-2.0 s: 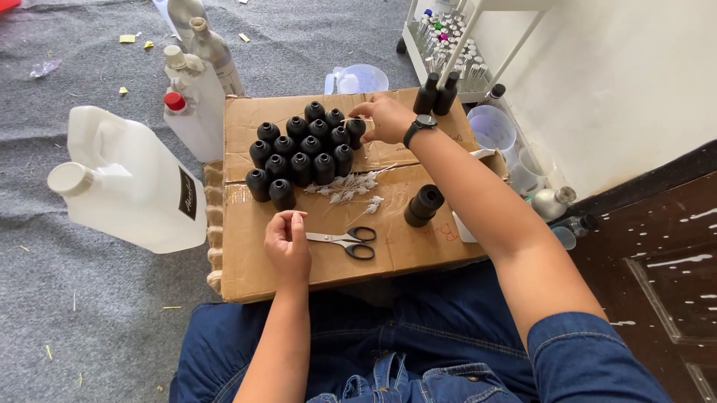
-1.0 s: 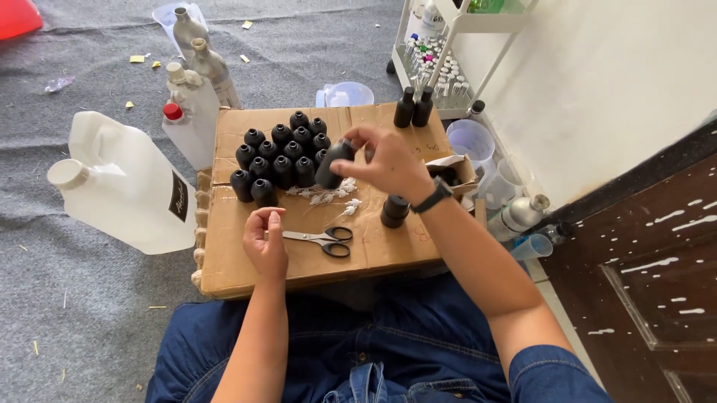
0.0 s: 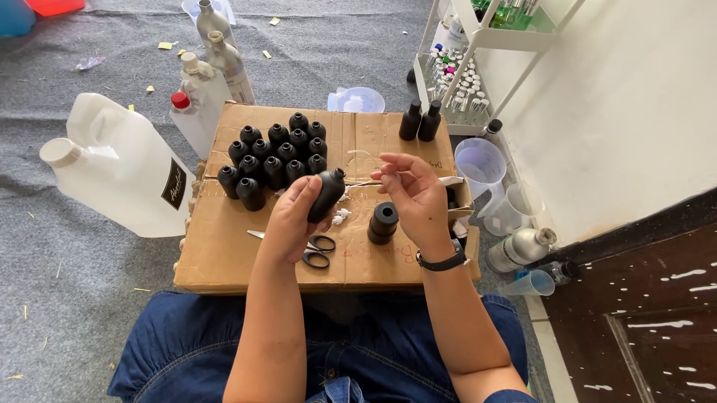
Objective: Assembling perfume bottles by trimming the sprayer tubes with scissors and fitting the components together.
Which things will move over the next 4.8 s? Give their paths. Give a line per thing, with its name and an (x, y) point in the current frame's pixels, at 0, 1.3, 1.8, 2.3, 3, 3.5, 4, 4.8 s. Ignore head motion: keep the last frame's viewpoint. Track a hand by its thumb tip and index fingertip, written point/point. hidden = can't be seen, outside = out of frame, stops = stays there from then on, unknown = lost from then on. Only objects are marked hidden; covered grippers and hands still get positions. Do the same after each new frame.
matte black perfume bottle: (326, 195) (325, 213) (312, 213) (296, 216) (295, 222) (295, 223) (291, 223) (286, 223)
white sprayer pump with tube: (383, 167) (378, 190) (337, 199) (322, 210) (318, 218) hidden hidden hidden
left hand: (316, 177)/(327, 186) (317, 200)/(321, 201) (316, 208)/(312, 200) (309, 216)/(299, 196) (316, 221)/(304, 203) (326, 242)/(303, 205) (329, 236)/(301, 208) (317, 226)/(294, 207)
right hand: (385, 176)/(385, 155) (377, 197)/(375, 180) (343, 204)/(338, 199) (329, 210)/(327, 210) (330, 217)/(330, 228) (327, 220)/(325, 231) (321, 218)/(317, 229) (321, 223)/(313, 229)

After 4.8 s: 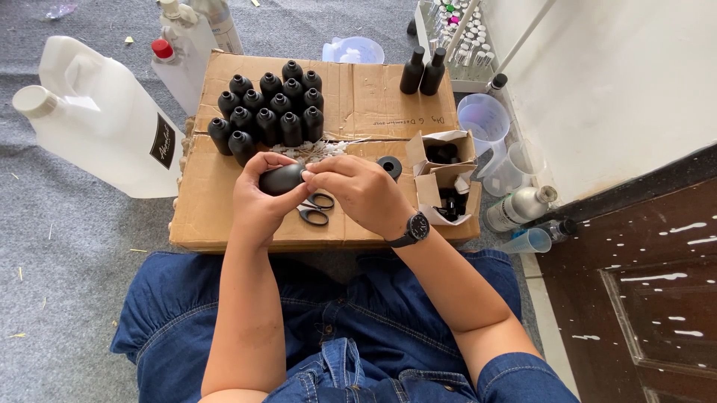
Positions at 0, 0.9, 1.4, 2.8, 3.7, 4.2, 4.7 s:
matte black perfume bottle: (281, 179) (284, 182) (287, 183) (285, 181) (331, 180) stops
white sprayer pump with tube: hidden (308, 176) (312, 177) (314, 173) (349, 147) stops
left hand: (314, 183)/(289, 163) (311, 184)/(294, 170) (310, 183)/(295, 170) (307, 177)/(291, 170) (308, 162)/(333, 187) (312, 161)/(333, 178) (308, 176)/(338, 168)
right hand: (318, 177)/(310, 183) (316, 177)/(313, 179) (326, 175)/(322, 179) (324, 169)/(325, 173) (362, 141)/(347, 133) (359, 142)/(352, 137) (360, 151)/(350, 141)

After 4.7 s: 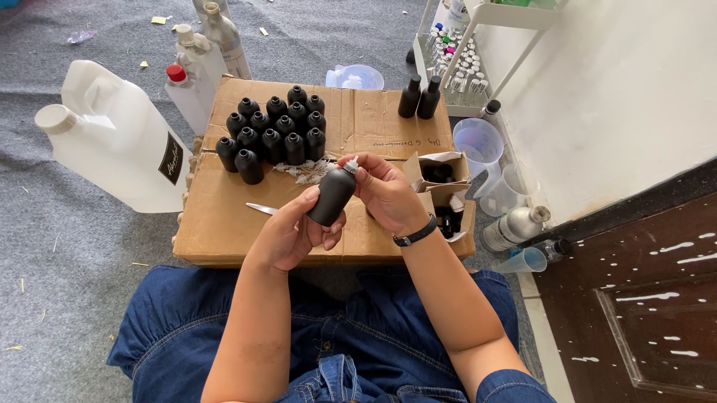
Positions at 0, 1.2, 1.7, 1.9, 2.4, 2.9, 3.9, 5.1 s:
left hand: (310, 190)/(339, 183) (316, 189)/(330, 192) (321, 187)/(330, 190) (324, 186)/(332, 191) (328, 189)/(336, 192) (333, 192)/(334, 195) (315, 182)/(324, 192) (336, 198)/(331, 177)
right hand: (359, 168)/(351, 158) (358, 174)/(352, 162) (354, 170)/(348, 162) (355, 171)/(348, 165) (355, 173)/(350, 171) (359, 172)/(352, 179) (358, 182)/(352, 168) (358, 174)/(355, 188)

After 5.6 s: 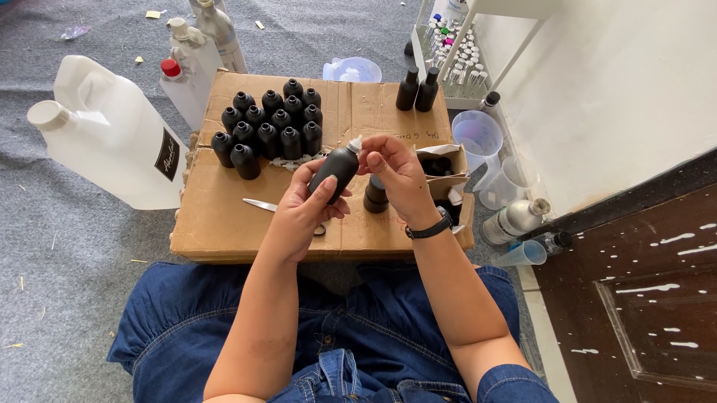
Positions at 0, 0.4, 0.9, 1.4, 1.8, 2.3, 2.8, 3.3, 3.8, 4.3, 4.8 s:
matte black perfume bottle: (334, 175) (343, 183) (339, 182) (339, 180) (355, 184) (359, 188) (354, 185) (348, 180) stops
white sprayer pump with tube: (355, 144) (365, 155) (362, 157) (361, 153) (378, 150) (383, 156) (379, 156) (368, 149) (370, 159) stops
left hand: (329, 179)/(331, 163) (332, 183)/(343, 175) (346, 191)/(334, 172) (350, 190)/(332, 169) (317, 174)/(345, 184) (331, 186)/(353, 206) (342, 198)/(351, 188) (333, 185)/(345, 185) (329, 185)/(343, 187) (336, 188)/(341, 189) (353, 198)/(341, 184)
right hand: (371, 152)/(364, 144) (375, 152)/(364, 143) (368, 157)/(367, 151) (368, 157)/(358, 144) (387, 152)/(372, 146) (390, 157)/(372, 153) (384, 158)/(378, 153) (379, 152)/(373, 149) (375, 153)/(364, 145) (371, 154)/(364, 151) (372, 154)/(366, 152)

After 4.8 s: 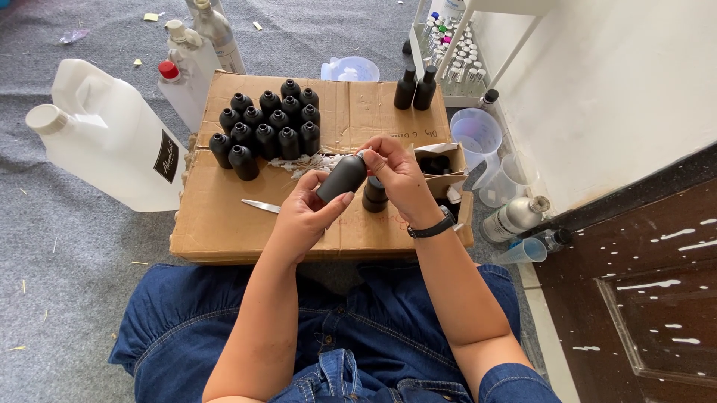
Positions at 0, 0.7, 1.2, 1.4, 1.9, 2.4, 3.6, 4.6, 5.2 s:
matte black perfume bottle: (342, 180) (332, 174) (348, 175) (349, 177) (353, 192) (349, 189) (332, 183) (344, 193) (340, 196)
left hand: (350, 196)/(338, 183) (345, 194)/(319, 171) (349, 197)/(333, 180) (350, 198)/(344, 197) (334, 191)/(354, 207) (329, 186)/(351, 194) (355, 195)/(322, 180) (322, 182)/(370, 196) (328, 187)/(345, 203)
right hand: (369, 152)/(363, 150) (357, 152)/(350, 142) (374, 156)/(364, 142) (376, 159)/(365, 143) (378, 153)/(354, 148) (374, 158)/(358, 154) (356, 159)/(353, 155) (372, 164)/(357, 162) (362, 163)/(352, 162)

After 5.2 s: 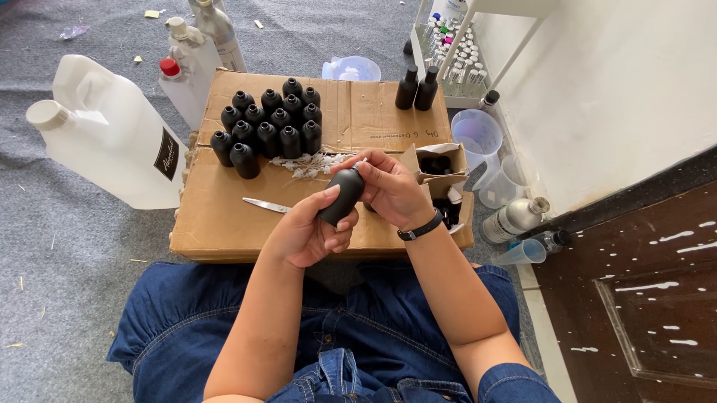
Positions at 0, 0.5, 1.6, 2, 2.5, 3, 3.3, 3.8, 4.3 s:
left hand: (329, 185)/(346, 201) (341, 197)/(349, 201) (332, 189)/(343, 200) (339, 190)/(343, 202) (320, 184)/(352, 188) (326, 186)/(345, 186) (328, 189)/(343, 183) (334, 194)/(341, 184) (342, 201)/(339, 183)
right hand: (363, 161)/(353, 160) (357, 163)/(355, 164) (357, 165)/(350, 159) (358, 169)/(353, 164) (362, 167)/(355, 149) (364, 177)/(362, 161) stops

